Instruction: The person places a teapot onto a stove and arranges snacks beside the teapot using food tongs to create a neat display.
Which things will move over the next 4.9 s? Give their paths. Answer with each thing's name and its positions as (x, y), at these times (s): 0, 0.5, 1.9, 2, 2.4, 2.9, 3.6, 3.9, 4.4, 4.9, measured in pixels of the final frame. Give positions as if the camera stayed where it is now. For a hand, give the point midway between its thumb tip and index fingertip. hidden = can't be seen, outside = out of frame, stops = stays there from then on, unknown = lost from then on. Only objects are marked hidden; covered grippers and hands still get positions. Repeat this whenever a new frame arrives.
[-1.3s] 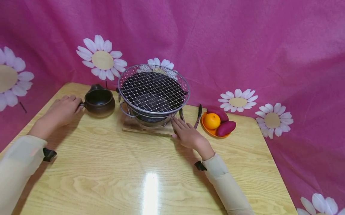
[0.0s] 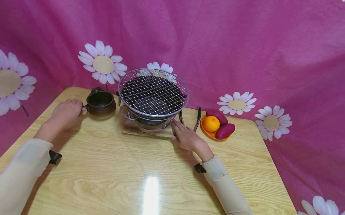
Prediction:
dark brown clay teapot with side handle: (101, 104) (101, 104) (103, 104) (103, 104) (102, 104) (104, 102) (101, 92) (98, 84) (96, 77) (101, 68)
left hand: (89, 110) (89, 109) (91, 110) (91, 110) (90, 109) (92, 109) (88, 99) (82, 91) (79, 84) (82, 75)

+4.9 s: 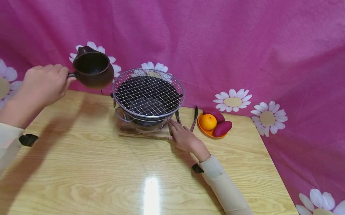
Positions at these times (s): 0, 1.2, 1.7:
dark brown clay teapot with side handle: (93, 70) (127, 63) (135, 60)
left hand: (74, 77) (106, 72) (114, 69)

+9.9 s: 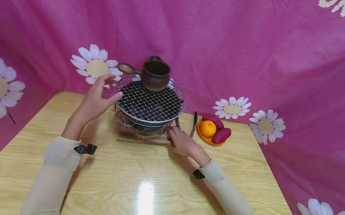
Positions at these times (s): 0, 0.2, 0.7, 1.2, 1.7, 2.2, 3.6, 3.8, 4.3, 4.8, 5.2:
metal food tongs with black tips: (193, 129) (193, 129) (193, 129) (193, 129) (193, 129) (193, 129) (193, 129) (193, 129) (193, 129) (193, 129) (181, 131)
left hand: (123, 86) (124, 93) (122, 107) (129, 121) (131, 124) stops
right hand: (171, 139) (171, 138) (171, 139) (171, 138) (170, 137) (171, 137) (185, 126) (187, 125) (188, 128) stops

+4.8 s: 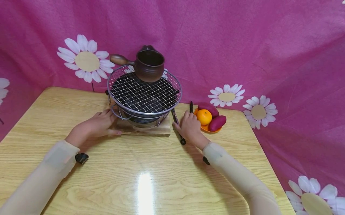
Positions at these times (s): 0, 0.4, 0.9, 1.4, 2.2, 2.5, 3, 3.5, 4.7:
metal food tongs with black tips: (177, 123) (177, 123) (178, 123) (178, 122) (182, 125) (184, 126) (186, 125) (188, 122) (197, 116)
right hand: (183, 119) (183, 118) (183, 119) (184, 119) (188, 120) (190, 118) (192, 117) (197, 109) (198, 107)

